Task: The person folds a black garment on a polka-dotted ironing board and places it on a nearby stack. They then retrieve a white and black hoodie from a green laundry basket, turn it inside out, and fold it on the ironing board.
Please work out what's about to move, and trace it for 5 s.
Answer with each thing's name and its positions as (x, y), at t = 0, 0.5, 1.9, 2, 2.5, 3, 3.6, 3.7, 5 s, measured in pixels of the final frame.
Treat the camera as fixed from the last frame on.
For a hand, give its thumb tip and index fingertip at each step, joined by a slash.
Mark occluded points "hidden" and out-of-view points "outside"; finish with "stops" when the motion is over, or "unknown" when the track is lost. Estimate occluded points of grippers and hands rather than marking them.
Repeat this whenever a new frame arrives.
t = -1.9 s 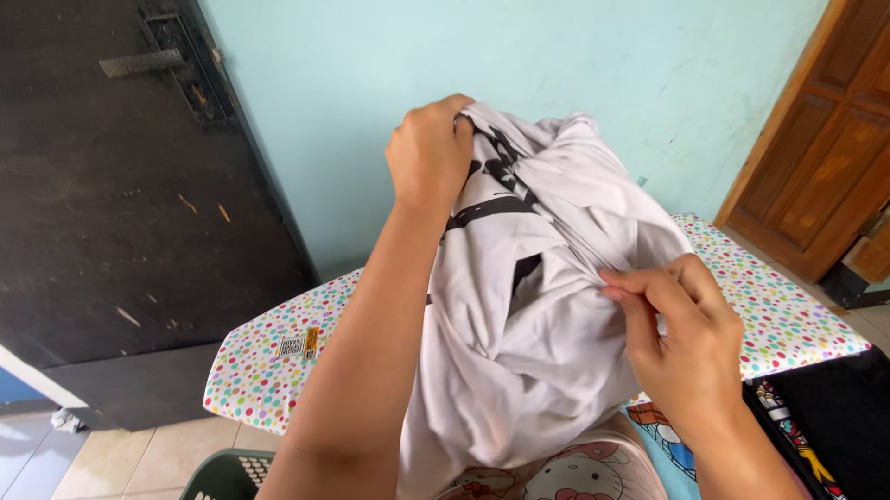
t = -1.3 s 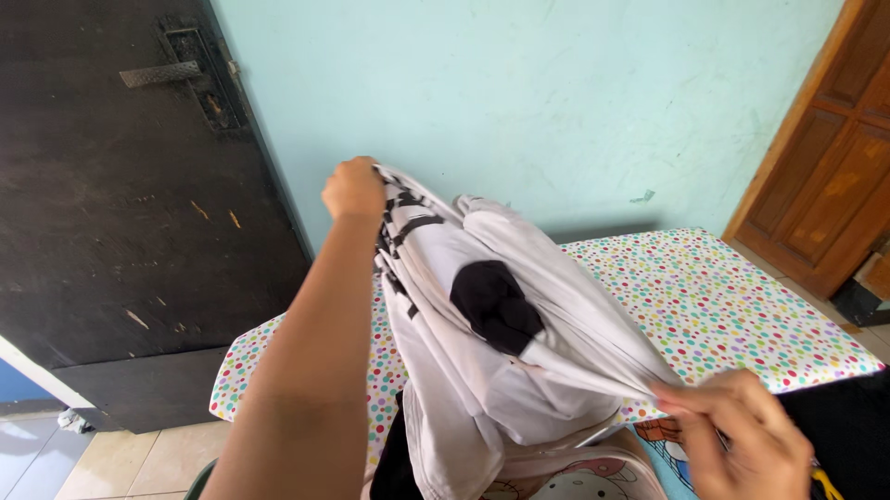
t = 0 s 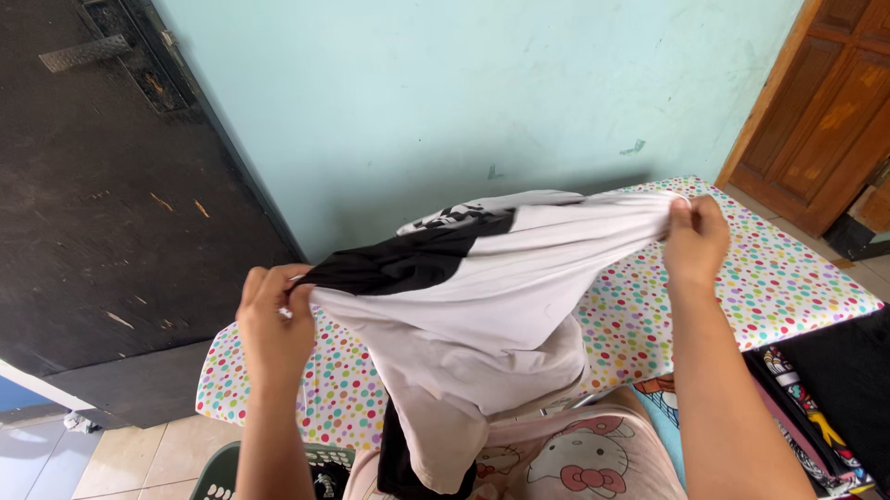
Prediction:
white and black long-sleeved hoodie: (473, 306) (480, 330) (486, 317) (479, 321) (499, 313) (502, 318) (514, 323) (510, 322) (480, 241)
left hand: (314, 282)/(314, 262) (379, 268)/(386, 255) (346, 266)/(369, 257) (350, 261)/(373, 255) (448, 268)/(453, 284) (465, 308)/(461, 280) (469, 272)/(494, 256) (475, 271)/(499, 254) (384, 170)/(390, 127)
right hand: (679, 203)/(671, 217) (586, 266)/(575, 250) (567, 292)/(554, 281) (621, 260)/(612, 251) (493, 311)/(509, 288) (581, 263)/(564, 269) (570, 299)/(584, 291) (544, 308)/(562, 301) (695, 267)/(680, 279)

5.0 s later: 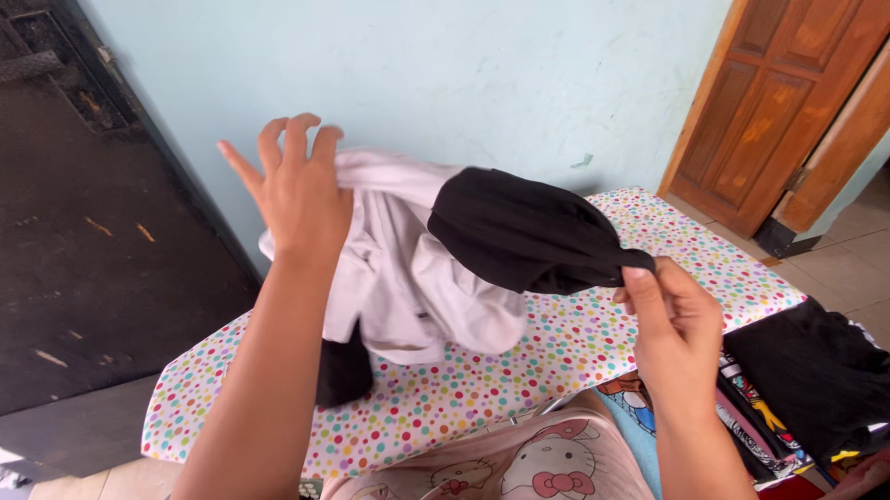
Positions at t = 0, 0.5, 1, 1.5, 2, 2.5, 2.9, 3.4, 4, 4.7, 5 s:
white and black long-sleeved hoodie: (431, 257) (379, 296) (384, 294) (392, 294) (375, 299) (375, 300) (374, 295) (413, 296) (379, 292) (390, 298) (390, 299)
left hand: (329, 189)/(333, 145) (495, 327)/(462, 322) (435, 321)/(433, 328) (489, 359)/(461, 332) (451, 321)/(456, 329) (452, 319)/(468, 320) (442, 311)/(442, 295) (381, 282)/(373, 268) (502, 346)/(485, 328) (501, 365)/(502, 327) (480, 350)/(491, 331)
right hand: (634, 272)/(622, 284) (516, 314)/(524, 305) (509, 344)/(529, 348) (560, 286)/(565, 297) (481, 364)/(484, 365) (482, 349)/(491, 342) (487, 352)/(491, 351) (665, 302)/(659, 291) (513, 377)/(515, 362) (602, 320)/(601, 318) (609, 319)/(615, 298)

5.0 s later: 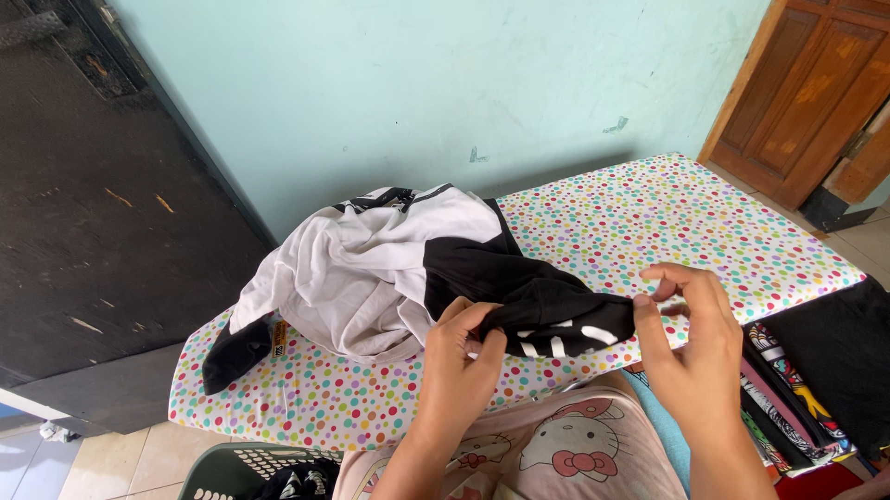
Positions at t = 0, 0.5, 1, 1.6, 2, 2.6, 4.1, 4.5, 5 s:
white and black long-sleeved hoodie: (403, 278) (400, 281) (403, 278) (403, 278) (401, 280) (399, 283) (402, 287) (374, 283) (378, 287)
left hand: (499, 331)/(511, 312) (549, 322)/(528, 330) (571, 321)/(555, 324) (519, 379)/(532, 272) (506, 316)/(504, 289) (516, 325)/(514, 274) (296, 258)/(292, 246) (525, 336)/(506, 322) (498, 322)/(525, 317)
right hand: (641, 300)/(649, 277) (581, 347)/(591, 336) (598, 351)/(604, 350) (580, 344)/(567, 304) (583, 368)/(566, 354) (536, 338)/(535, 330) (751, 268)/(737, 258) (572, 321)/(557, 296) (560, 315)/(561, 302)

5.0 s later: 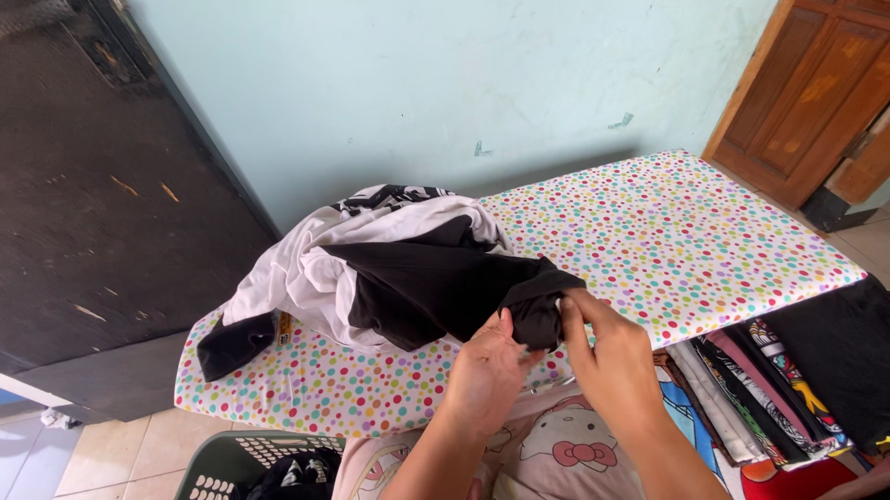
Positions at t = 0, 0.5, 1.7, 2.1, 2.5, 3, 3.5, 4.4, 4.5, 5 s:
white and black long-sleeved hoodie: (389, 275) (388, 275) (396, 277) (404, 277) (413, 279) (436, 289) (523, 300) (512, 264) (512, 277) (489, 272)
left hand: (508, 312)/(534, 308) (534, 322)/(519, 299) (516, 290)/(521, 287) (345, 297)/(347, 289) (371, 302)/(360, 262) (412, 284)/(424, 252) (429, 342)/(405, 247) (378, 225)/(333, 175) (373, 250)/(334, 214) (346, 265)/(326, 232)
right hand: (569, 307)/(569, 295) (538, 324)/(539, 302) (542, 365)/(558, 288) (599, 339)/(572, 314) (815, 289)/(801, 278) (618, 316)/(631, 267) (705, 269)/(714, 248) (634, 398)/(602, 346) (634, 345)/(616, 334) (546, 209)/(566, 178)

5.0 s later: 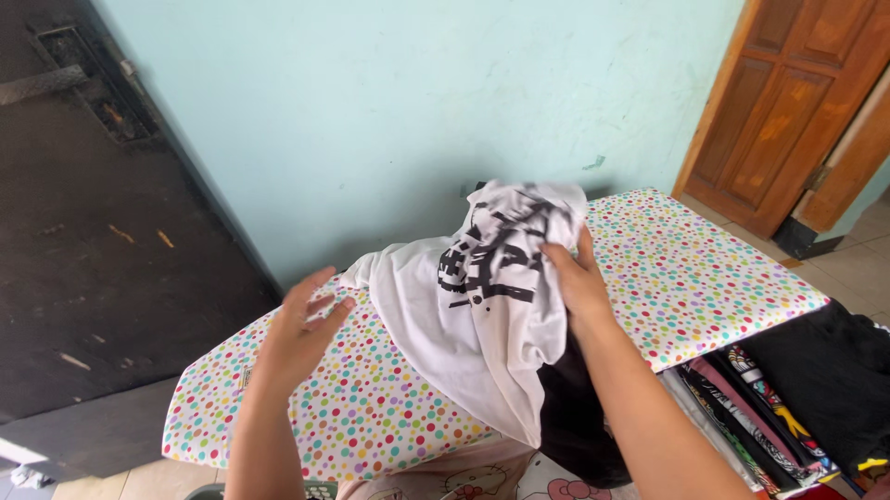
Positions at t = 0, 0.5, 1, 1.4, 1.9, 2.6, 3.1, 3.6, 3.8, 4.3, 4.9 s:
white and black long-sleeved hoodie: (487, 306) (388, 328) (384, 336) (415, 321) (426, 342) (425, 347) (415, 354) (416, 356) stops
left hand: (350, 302)/(331, 270) (284, 341)/(263, 314) (340, 361)/(318, 322) (248, 318)/(255, 301) (315, 285)/(334, 275) (406, 339)/(397, 284) (360, 258)/(357, 258) (410, 309)/(380, 297) (387, 311)/(370, 289) (387, 295)/(389, 276) (357, 288)/(347, 265)
right hand: (539, 244)/(557, 215) (388, 444)/(361, 434) (376, 349)/(394, 320) (527, 218)/(535, 211) (426, 333)/(415, 299) (463, 412)/(429, 400) (470, 388)/(459, 376) (438, 303)/(453, 273) (449, 334)/(430, 295) (406, 329)/(403, 314) (458, 341)/(441, 330)

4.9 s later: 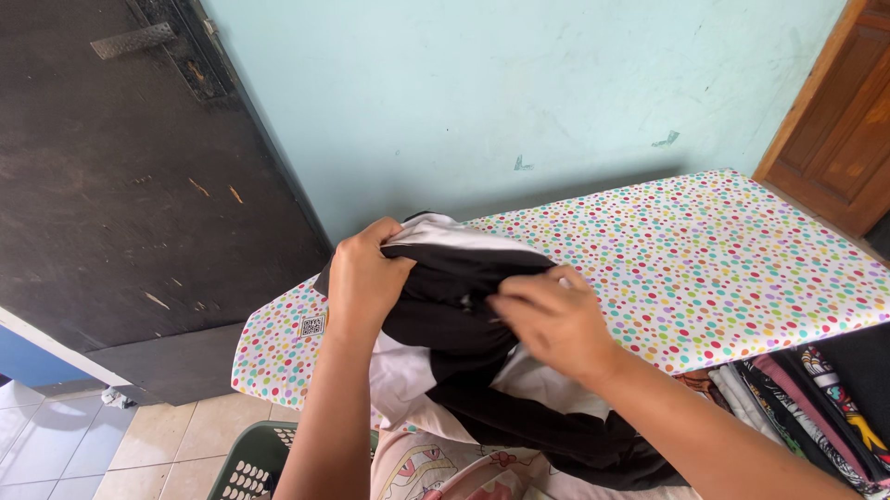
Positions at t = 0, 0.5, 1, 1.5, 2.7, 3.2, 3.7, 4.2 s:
white and black long-sleeved hoodie: (466, 333) (487, 340) (503, 338) (490, 342) (507, 332) (452, 315) (455, 332) (447, 331)
left hand: (413, 256)/(404, 232) (494, 290)/(501, 269) (432, 276)/(444, 263) (454, 358)/(480, 349) (358, 233)/(342, 246) (505, 308)/(494, 338) (432, 292)/(425, 284) (504, 302)/(495, 290)
right hand: (510, 316)/(494, 304) (529, 280)/(525, 269) (579, 266)/(569, 260) (538, 344)/(530, 350) (771, 299)/(776, 276) (576, 363)/(551, 349) (570, 395)/(553, 390) (536, 357)/(542, 336)

